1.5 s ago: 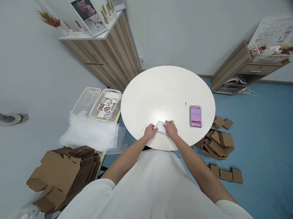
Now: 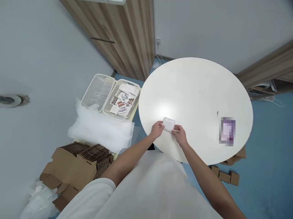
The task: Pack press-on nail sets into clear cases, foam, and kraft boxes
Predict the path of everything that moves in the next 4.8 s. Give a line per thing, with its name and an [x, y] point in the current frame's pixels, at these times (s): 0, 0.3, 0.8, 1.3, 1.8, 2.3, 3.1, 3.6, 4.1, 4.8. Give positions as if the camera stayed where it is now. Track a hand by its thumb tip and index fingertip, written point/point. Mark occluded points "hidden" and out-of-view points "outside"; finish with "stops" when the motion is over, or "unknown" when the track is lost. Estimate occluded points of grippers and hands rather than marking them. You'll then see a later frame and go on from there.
white foam-wrapped nail case: [168, 125] [151, 110] [147, 102] stops
kraft cardboard mailer box: [71, 170] [71, 170] [71, 170] [71, 170] [71, 170] [71, 170] [76, 169] [77, 169] [66, 170] [84, 158]
left hand: [164, 126]/[163, 123] [147, 114]/[146, 110] [143, 105]/[143, 101] [143, 114]/[139, 110] [136, 151]/[134, 147] [124, 162]/[123, 153] [90, 182]/[86, 176] [87, 184]/[91, 178] [55, 201]/[66, 191] [88, 190]/[95, 180]
right hand: [173, 131]/[174, 127] [155, 115]/[157, 112] [151, 107]/[153, 103] [157, 115]/[160, 110] [162, 140]/[163, 136] [140, 149]/[141, 145] [93, 173]/[88, 164] [91, 183]/[85, 179] [92, 192]/[88, 179] [93, 161]/[91, 155]

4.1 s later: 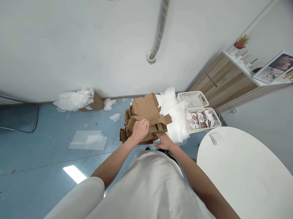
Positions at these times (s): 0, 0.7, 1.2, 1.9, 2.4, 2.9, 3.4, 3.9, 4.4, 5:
kraft cardboard mailer box: [148, 114] [164, 121] [210, 150] [229, 193] [222, 187] [222, 186] [223, 185] [220, 183] [218, 181] [218, 178]
left hand: [148, 124]/[150, 125] [167, 141]/[169, 141] [193, 142]/[183, 131] [225, 181]/[220, 175] [220, 177]/[216, 163] [210, 186]/[223, 180] [217, 186]/[231, 181] [212, 184]/[228, 181] [207, 178]/[220, 169] [207, 166]/[208, 161]
right hand: [154, 143]/[154, 133] [179, 131]/[178, 127] [239, 180]/[244, 171] outside outside [252, 205]/[253, 202] [248, 208]/[248, 200] [241, 206]/[247, 202] [217, 203]/[230, 193] [213, 197]/[227, 190]

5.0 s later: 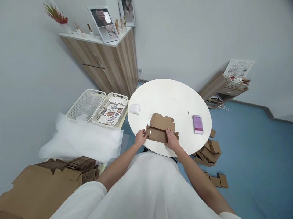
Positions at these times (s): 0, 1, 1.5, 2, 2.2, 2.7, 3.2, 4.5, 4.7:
kraft cardboard mailer box: [160, 129] [160, 130] [159, 131] [160, 131] [160, 131] [161, 130] [164, 129] [172, 130] [172, 129]
left hand: [147, 134]/[146, 130] [149, 135]/[148, 136] [151, 137]/[149, 138] [149, 137]/[148, 136] [155, 141]/[150, 128] [157, 144]/[154, 127] [161, 143]/[157, 127] [166, 141]/[163, 135] [166, 140]/[164, 134]
right hand: [166, 143]/[166, 130] [162, 148]/[165, 130] [162, 149]/[165, 129] [165, 150]/[164, 130] [165, 149]/[164, 130] [176, 139]/[182, 134] [181, 134]/[178, 134] [181, 138]/[180, 133] [179, 137]/[180, 133]

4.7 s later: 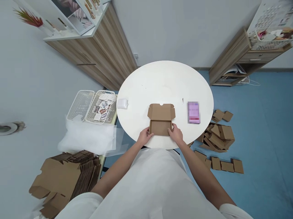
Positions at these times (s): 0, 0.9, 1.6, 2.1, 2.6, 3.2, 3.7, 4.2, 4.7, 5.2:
white foam-wrapped nail case: [122, 103] [122, 103] [122, 103] [122, 104] [126, 108] [145, 112] [156, 112] [157, 113] [157, 121] [157, 121]
kraft cardboard mailer box: [161, 121] [158, 110] [157, 106] [157, 106] [157, 106] [157, 106] [157, 106] [158, 107] [158, 114] [158, 114]
left hand: [153, 134]/[152, 127] [149, 122]/[147, 119] [130, 117]/[128, 114] [121, 108]/[117, 104] [123, 113]/[123, 111] [141, 116]/[141, 114] [152, 121]/[153, 113] [147, 122]/[148, 114] [148, 130]/[149, 121] [144, 111]/[146, 109]
right hand: [170, 129]/[172, 124] [169, 121]/[168, 119] [147, 118]/[148, 115] [125, 104]/[130, 102] [129, 111]/[131, 107] [149, 117]/[151, 111] [161, 117]/[160, 112] [164, 118]/[166, 112] [164, 129]/[166, 121] [174, 107]/[172, 107]

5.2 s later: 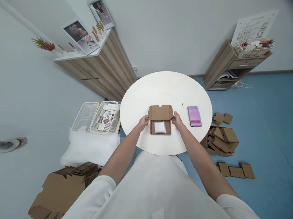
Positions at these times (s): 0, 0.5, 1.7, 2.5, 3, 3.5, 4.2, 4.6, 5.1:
kraft cardboard mailer box: [160, 120] [161, 121] [160, 131] [159, 126] [158, 122] [159, 122] [159, 124] [159, 130] [161, 137]
left hand: [148, 118]/[149, 116] [146, 120]/[152, 117] [152, 132]/[148, 128] [153, 132]/[153, 128] [150, 121]/[148, 123] [151, 123]/[150, 116] [150, 125]/[149, 121] [151, 138]/[149, 132] [154, 140]/[152, 133]
right hand: [176, 112]/[174, 112] [179, 116]/[171, 115] [170, 134]/[172, 129] [170, 127]/[169, 129] [169, 116]/[172, 123] [168, 116]/[169, 122] [169, 125]/[168, 119] [169, 137]/[169, 133] [170, 140]/[174, 134]

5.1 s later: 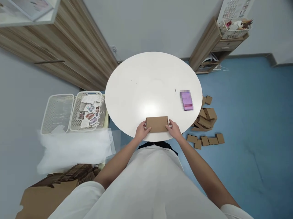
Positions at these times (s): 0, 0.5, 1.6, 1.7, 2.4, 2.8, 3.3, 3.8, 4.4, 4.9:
kraft cardboard mailer box: [157, 124] [159, 127] [237, 123] [238, 121] hidden hidden hidden hidden hidden hidden
card of blue press-on nails: hidden hidden hidden hidden hidden hidden hidden hidden [71, 133] [82, 120]
right hand: [167, 126]/[169, 120] [166, 132]/[169, 123] [239, 135]/[248, 133] [235, 135]/[242, 133] [192, 124]/[192, 117] [151, 135]/[151, 132] [138, 136]/[137, 133] [126, 134]/[126, 132] [96, 133]/[95, 128] [90, 118]/[89, 116]

